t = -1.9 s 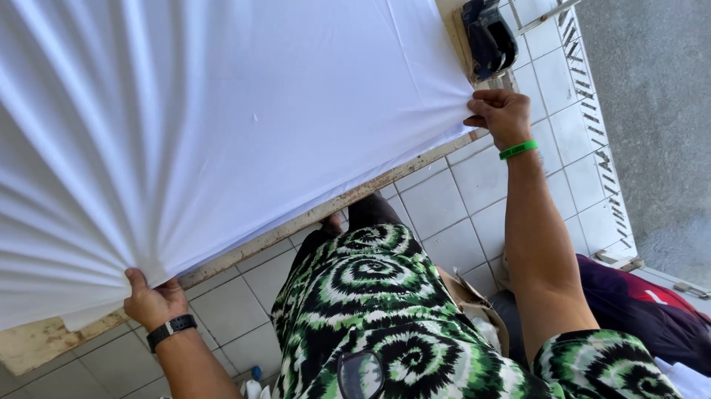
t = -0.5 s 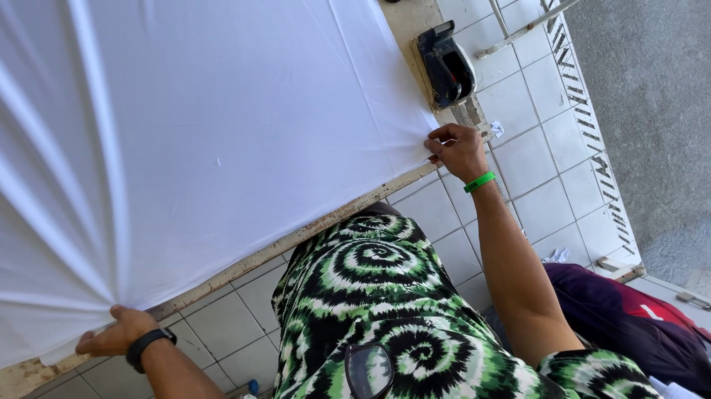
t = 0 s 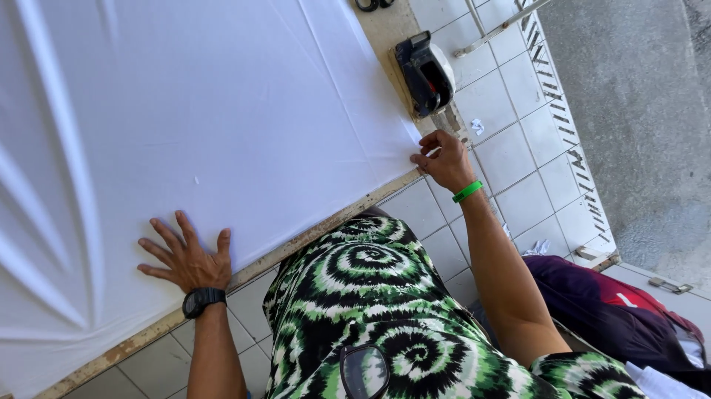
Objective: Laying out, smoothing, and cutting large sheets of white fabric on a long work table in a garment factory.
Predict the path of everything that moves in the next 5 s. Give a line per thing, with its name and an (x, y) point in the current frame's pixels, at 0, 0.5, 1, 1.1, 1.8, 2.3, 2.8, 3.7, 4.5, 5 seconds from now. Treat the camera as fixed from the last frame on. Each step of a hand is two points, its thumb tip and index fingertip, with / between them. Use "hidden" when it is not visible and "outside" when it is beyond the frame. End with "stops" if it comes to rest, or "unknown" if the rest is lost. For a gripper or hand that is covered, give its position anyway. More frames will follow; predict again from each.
large white fabric sheet: (200, 133) (176, 151) (176, 151) (176, 151) (107, 186) (86, 196) (148, 150) (105, 191) (120, 187) (82, 158)
black tape dispenser: (424, 75) (420, 73) (380, 115) (386, 121) stops
left hand: (224, 226)/(176, 210) (228, 226)/(181, 209) (231, 226)/(184, 209) (233, 227)/(187, 209) (4, 367)/outside outside outside outside outside (120, 355)/(91, 328)
right hand: (413, 155)/(423, 143) (399, 98)/(433, 76) (357, 153)/(383, 94) (327, 163)/(336, 117) (316, 168)/(320, 140) (260, 186)/(293, 153) (264, 183)/(292, 155) (264, 190)/(289, 159) (266, 192)/(287, 163) (268, 190)/(297, 154)

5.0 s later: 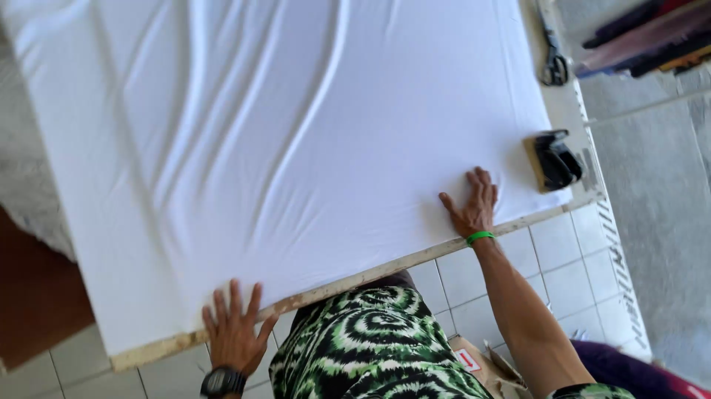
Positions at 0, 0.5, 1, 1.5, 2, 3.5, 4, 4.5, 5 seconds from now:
large white fabric sheet: (294, 139) (308, 125) (292, 115) (301, 113) (313, 102) (305, 125) (305, 125) (322, 113) (312, 105)
left hand: (274, 316)/(255, 283) (247, 227)/(207, 223) (103, 165)/(64, 162) unknown
right hand: (442, 197)/(469, 175) (466, 166)/(473, 152) (475, 155)/(490, 138) (472, 154)/(487, 136) (470, 149)/(485, 132) outside (409, 56)/(416, 36) (397, 93)/(401, 76) (343, 17)/(361, 17)

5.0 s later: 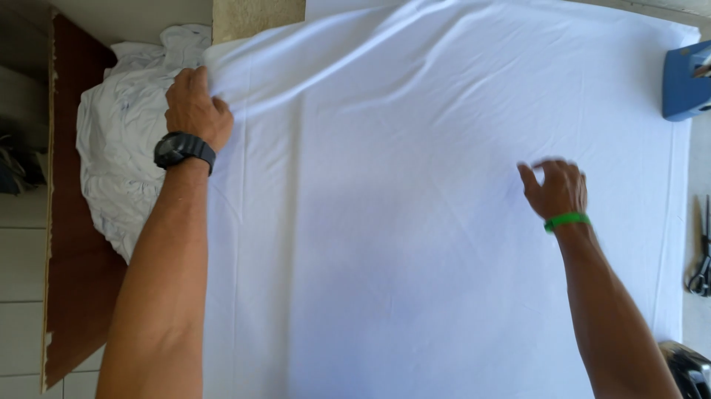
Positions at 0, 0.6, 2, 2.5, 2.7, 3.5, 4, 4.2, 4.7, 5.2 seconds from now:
large white fabric sheet: (433, 211) (420, 213) hidden (386, 165) (386, 165) (441, 264) (429, 229) stops
black tailor's scissors: (703, 257) (703, 257) (703, 257) (703, 257) (703, 257) (703, 257) (703, 257) (703, 257) (703, 257) outside
left hand: (215, 98)/(205, 74) (319, 174)/(298, 128) unknown
right hand: (520, 164)/(534, 166) (468, 21)/(500, 11) unknown

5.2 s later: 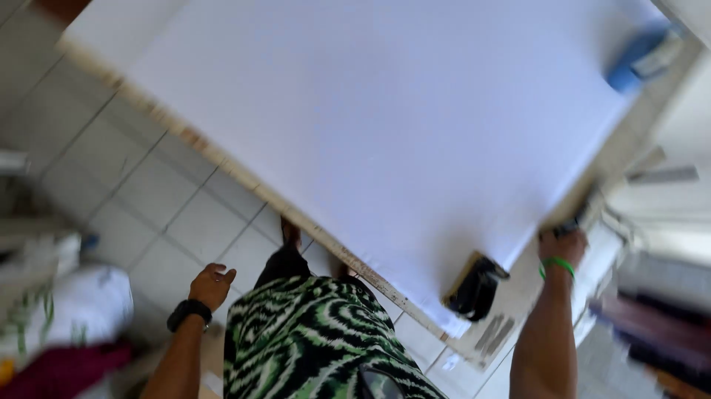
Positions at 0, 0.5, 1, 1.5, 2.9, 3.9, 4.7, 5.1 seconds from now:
large white fabric sheet: (372, 116) (372, 116) (372, 116) (372, 116) (318, 108) (331, 105) (318, 98) (319, 92)
black tailor's scissors: (575, 217) outside hidden hidden (152, 116) (154, 46) outside outside
left hand: (231, 270)/(223, 268) outside outside outside (177, 109)/(177, 107) (173, 104)/(170, 103) (173, 107)/(174, 104) (164, 99)/(165, 98)
right hand: (547, 233)/(574, 232) outside unknown

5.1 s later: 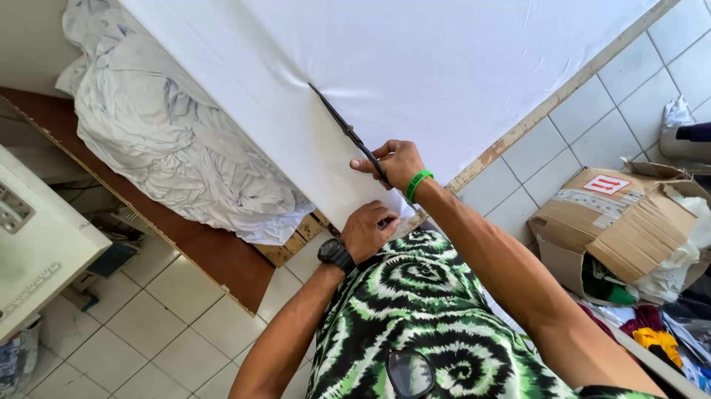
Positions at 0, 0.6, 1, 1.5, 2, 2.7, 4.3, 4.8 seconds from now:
large white fabric sheet: (428, 72) (450, 49) stops
black tailor's scissors: (350, 132) (320, 90) (301, 81) (269, 38) (239, 6) outside hidden hidden
white fabric end strip: hidden (213, 41) (203, 48) (215, 42) (211, 46) (215, 47) (209, 23) (208, 11)
left hand: (398, 218)/(397, 216) (273, 92)/(267, 95) (281, 95)/(280, 97) (282, 95)/(280, 93) (280, 95)/(280, 95) (278, 94)/(279, 97) (278, 79)/(279, 78) (277, 75)/(277, 71)
right hand: (353, 160)/(374, 157) (318, 121)/(345, 121) (316, 116)/(327, 108) (283, 73)/(300, 74) (230, 30)/(270, 45) outside/(238, 1) unknown

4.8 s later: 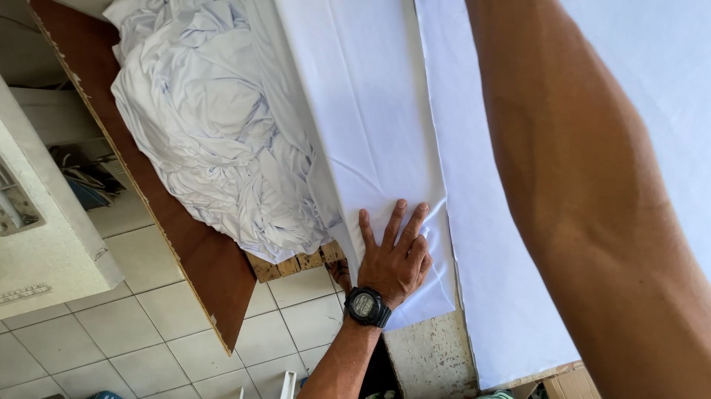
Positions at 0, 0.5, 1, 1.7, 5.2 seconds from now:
white fabric end strip: (372, 122) (372, 120) (348, 111) (400, 362) hidden
left hand: (420, 241)/(422, 238) (427, 242)/(421, 244) (395, 210)/(397, 203) (463, 354)/(451, 344) (609, 318)/(582, 311)

